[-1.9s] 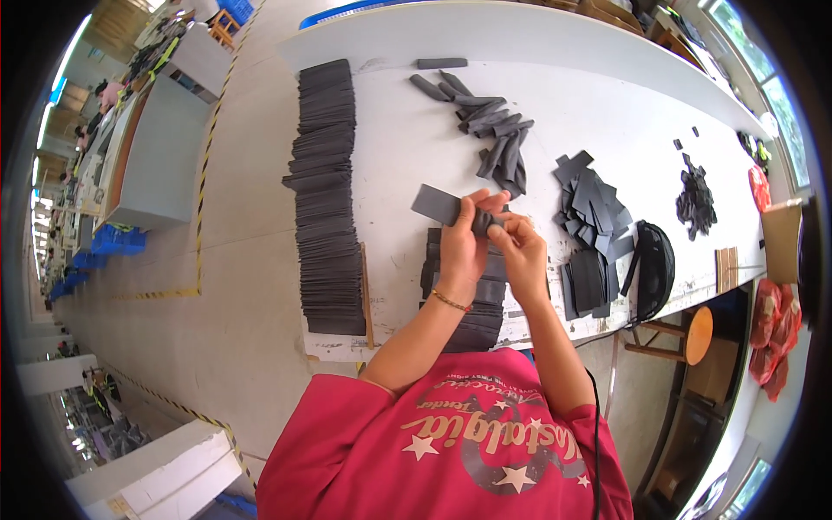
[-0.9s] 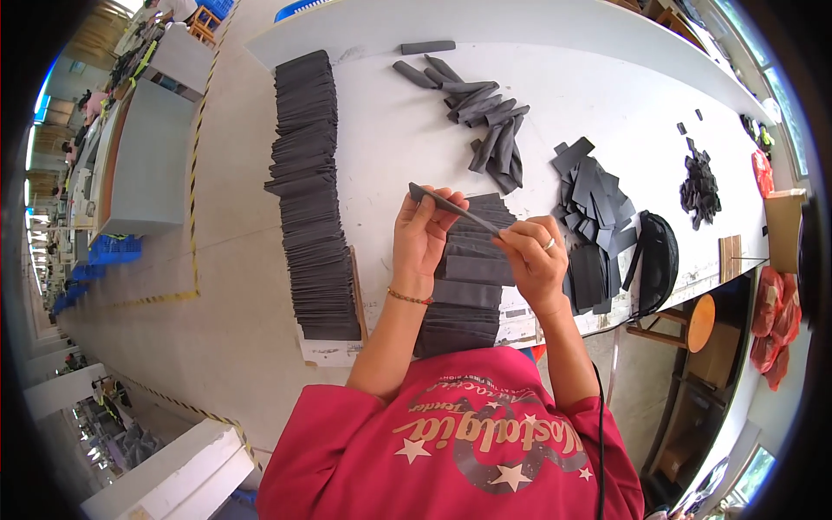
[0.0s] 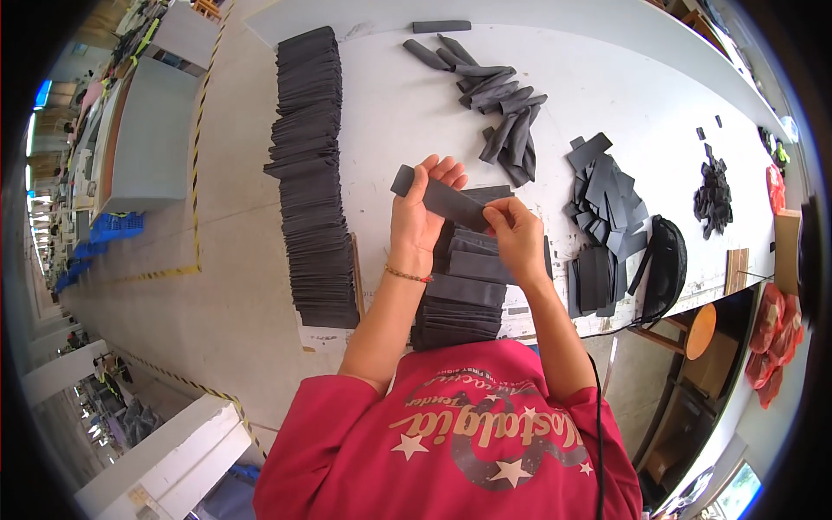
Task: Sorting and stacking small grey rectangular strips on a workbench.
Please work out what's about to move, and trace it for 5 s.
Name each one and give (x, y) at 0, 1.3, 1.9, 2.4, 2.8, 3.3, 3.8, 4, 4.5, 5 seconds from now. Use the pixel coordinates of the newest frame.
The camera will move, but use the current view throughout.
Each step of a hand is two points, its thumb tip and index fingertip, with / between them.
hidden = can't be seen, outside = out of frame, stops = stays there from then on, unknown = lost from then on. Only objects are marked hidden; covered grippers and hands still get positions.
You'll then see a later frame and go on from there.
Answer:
grey fabric sleeve: (445, 200) (488, 268) (488, 268) (488, 268) (488, 268) hidden hidden hidden hidden hidden
grey fabric sleeve: (498, 138) (498, 138) (498, 146) (508, 156) (490, 166) (471, 191) (483, 208) (476, 206) (478, 211) (472, 216)
flat dark insert strip: hidden (540, 266) (542, 260) (572, 261) (552, 257) (525, 255) (531, 244) (527, 244) (534, 246) (512, 268)
left hand: (422, 165)/(440, 160) (454, 173)/(452, 171) (490, 145)/(483, 143) (509, 161)/(507, 164) (491, 168)/(491, 170) (478, 185)/(481, 185) (493, 204)/(491, 190) (499, 212)/(492, 191) (504, 220)/(492, 190) (513, 223)/(528, 220)
right hand: (488, 209)/(486, 212) (551, 270)/(559, 267) (546, 273)/(549, 270) (559, 272)/(572, 279) (547, 268)/(562, 244) (523, 270)/(530, 248) (540, 258)/(545, 243) (538, 260)/(542, 243) (540, 259)/(539, 238) (506, 266)/(519, 253)

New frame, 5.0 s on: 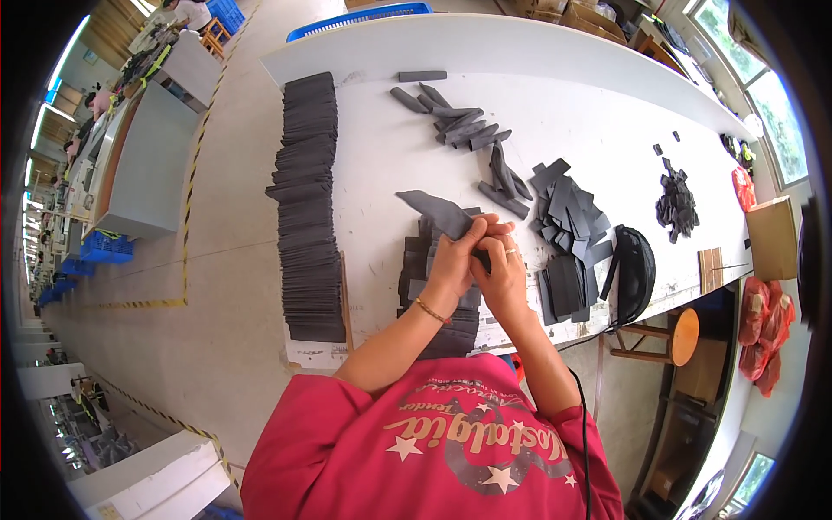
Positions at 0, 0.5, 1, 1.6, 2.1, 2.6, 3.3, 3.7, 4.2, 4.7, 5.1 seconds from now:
grey fabric sleeve: (446, 218) (440, 221) (440, 214) (433, 216) (448, 223) (471, 270) (462, 271) stops
grey fabric sleeve: (422, 75) (422, 75) (422, 75) (422, 75) (422, 75) (422, 75) (422, 75) (427, 78) (418, 110) (394, 154) (374, 149)
pile of grey fabric sleeves: (468, 129) (468, 129) (468, 129) (468, 129) (468, 129) (468, 129) (468, 129) (468, 129) (461, 151) (448, 173) (448, 173)
left hand: (479, 216)/(492, 216) (466, 213)/(482, 212) (447, 200)/(467, 194) (435, 199)/(457, 191) (424, 194)/(446, 188) (379, 204)/(385, 195) (492, 127)/(474, 111) (429, 76)/(416, 62) (434, 131)/(431, 114) (385, 155)/(379, 158) (378, 143)/(372, 151)
right hand: (477, 259)/(487, 243) (483, 264)/(489, 253) (482, 252)/(487, 249) (469, 246)/(476, 241) (494, 233)/(496, 236) (508, 268)/(509, 270) (579, 296)/(584, 293) (525, 250)/(544, 226) (486, 212)/(493, 184) (550, 259)/(554, 256) (575, 203)/(579, 207)

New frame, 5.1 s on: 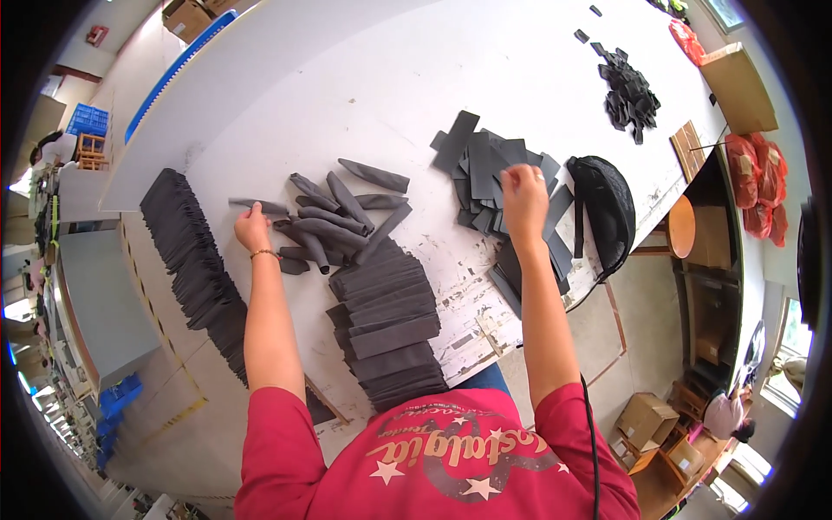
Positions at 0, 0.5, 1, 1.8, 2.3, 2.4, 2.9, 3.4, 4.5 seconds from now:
grey fabric sleeve: (260, 207) (265, 240) (319, 237) (326, 270) (341, 268) (343, 269) (329, 288) (330, 287) (301, 303)
flat dark insert strip: (456, 140) (462, 136) (465, 193) (389, 336) (379, 345) (378, 342) (373, 353) (374, 357) (372, 366)
flat dark insert strip: hidden hidden (433, 197) (417, 235) stops
left hand: (258, 201)/(259, 211) (270, 246)/(269, 237) (306, 245)/(316, 245) (342, 284)/(336, 267) (347, 286)/(344, 267) (350, 286)/(348, 269) (340, 307)/(338, 291) (347, 315)/(334, 282) (320, 324)/(332, 301)
right hand: (508, 172)/(515, 173) (456, 149)/(470, 145) (474, 206)/(477, 196) (421, 325)/(410, 303) (424, 322)/(407, 315) (428, 317)/(407, 311) (426, 320)/(401, 319) (428, 327)/(401, 325) (393, 349)/(389, 342)

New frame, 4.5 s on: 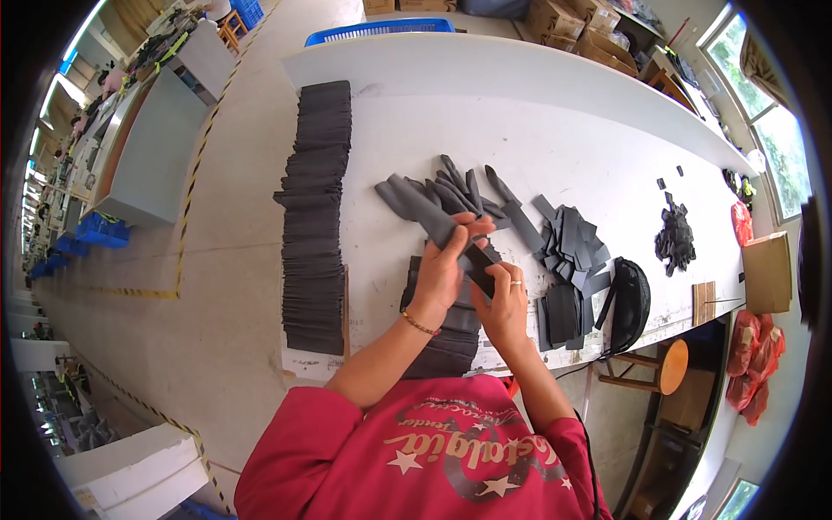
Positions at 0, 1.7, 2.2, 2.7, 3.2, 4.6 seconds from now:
grey fabric sleeve: (432, 217) (440, 231) (442, 233) (444, 250) (471, 293) (454, 288)
grey fabric sleeve: (390, 198) (390, 198) (390, 198) (390, 198) (390, 198) (394, 232)
left hand: (459, 225)/(472, 219) (442, 217)/(464, 218) (430, 210)/(452, 207) (412, 216)/(426, 210) (389, 218)/(388, 218) (394, 234)/(398, 239)
right hand: (479, 284)/(491, 268) (475, 272)/(476, 266) (482, 261)/(486, 263) (477, 269)/(483, 267) (508, 296)/(515, 290) (466, 277)/(476, 267)

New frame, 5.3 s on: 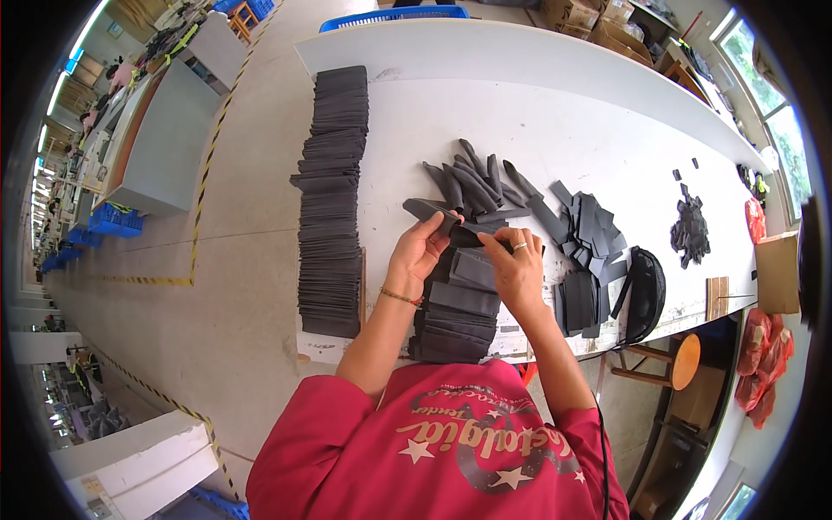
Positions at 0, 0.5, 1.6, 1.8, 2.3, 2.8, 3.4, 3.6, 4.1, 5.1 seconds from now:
grey fabric sleeve: (432, 216) (440, 215) (442, 221) (443, 219) (444, 226) (447, 223) (446, 228) (446, 226) (443, 225) (455, 235)
flat dark insert strip: (472, 238) (498, 240) (486, 252) (490, 245) hidden hidden hidden hidden hidden hidden
left hand: (439, 214)/(449, 213) (467, 225)/(457, 214) (442, 196)/(459, 196) (444, 196)/(465, 194) (445, 211)/(467, 210) (459, 218)/(479, 218) (430, 191)/(446, 190) (433, 193)/(449, 192) (430, 199)/(447, 195) (418, 204)/(430, 194)
right hand: (491, 252)/(484, 236) (498, 250)/(492, 230) (489, 270)/(493, 258) (493, 257)/(495, 252) (486, 260)/(487, 254) (482, 260)/(483, 255) (481, 270)/(485, 265) (482, 265)/(484, 261) (478, 260)/(482, 256) (492, 258)/(497, 253)

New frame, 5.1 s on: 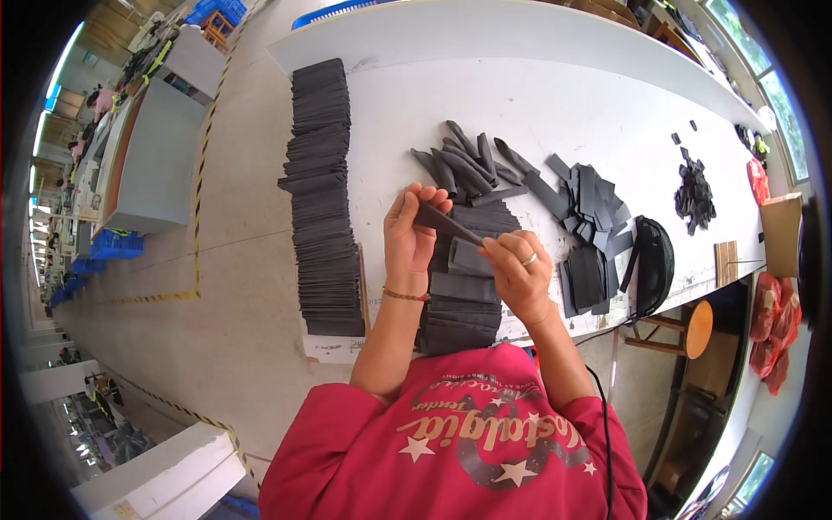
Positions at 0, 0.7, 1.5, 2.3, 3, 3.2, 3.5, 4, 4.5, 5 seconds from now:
grey fabric sleeve: (447, 225) (483, 268) (483, 268) (483, 268) hidden hidden hidden hidden hidden hidden
grey fabric sleeve: (429, 168) (429, 168) (433, 185) (448, 196) (435, 207) (422, 201) (440, 215) (450, 209) (445, 212) (446, 215)
flat dark insert strip: (546, 195) (546, 195) (556, 186) (497, 215) (483, 235) (479, 240) (485, 247) hidden hidden hidden
left hand: (405, 196)/(417, 185) (427, 169)/(424, 175) (433, 191)/(434, 185) (456, 198)/(461, 189) (469, 208)/(485, 213) (452, 198)/(472, 203) (466, 208)/(483, 214) (465, 191)/(481, 208) (446, 187)/(466, 189) (450, 199)/(473, 201)
right hand: (488, 246)/(493, 241) (546, 229)/(553, 226) (556, 204)/(563, 194) (520, 232)/(515, 215) (472, 255)/(478, 238) (487, 263)/(493, 250) (491, 265)/(493, 254) (495, 260)/(500, 256) (497, 250)/(501, 245) (490, 256)/(495, 251)

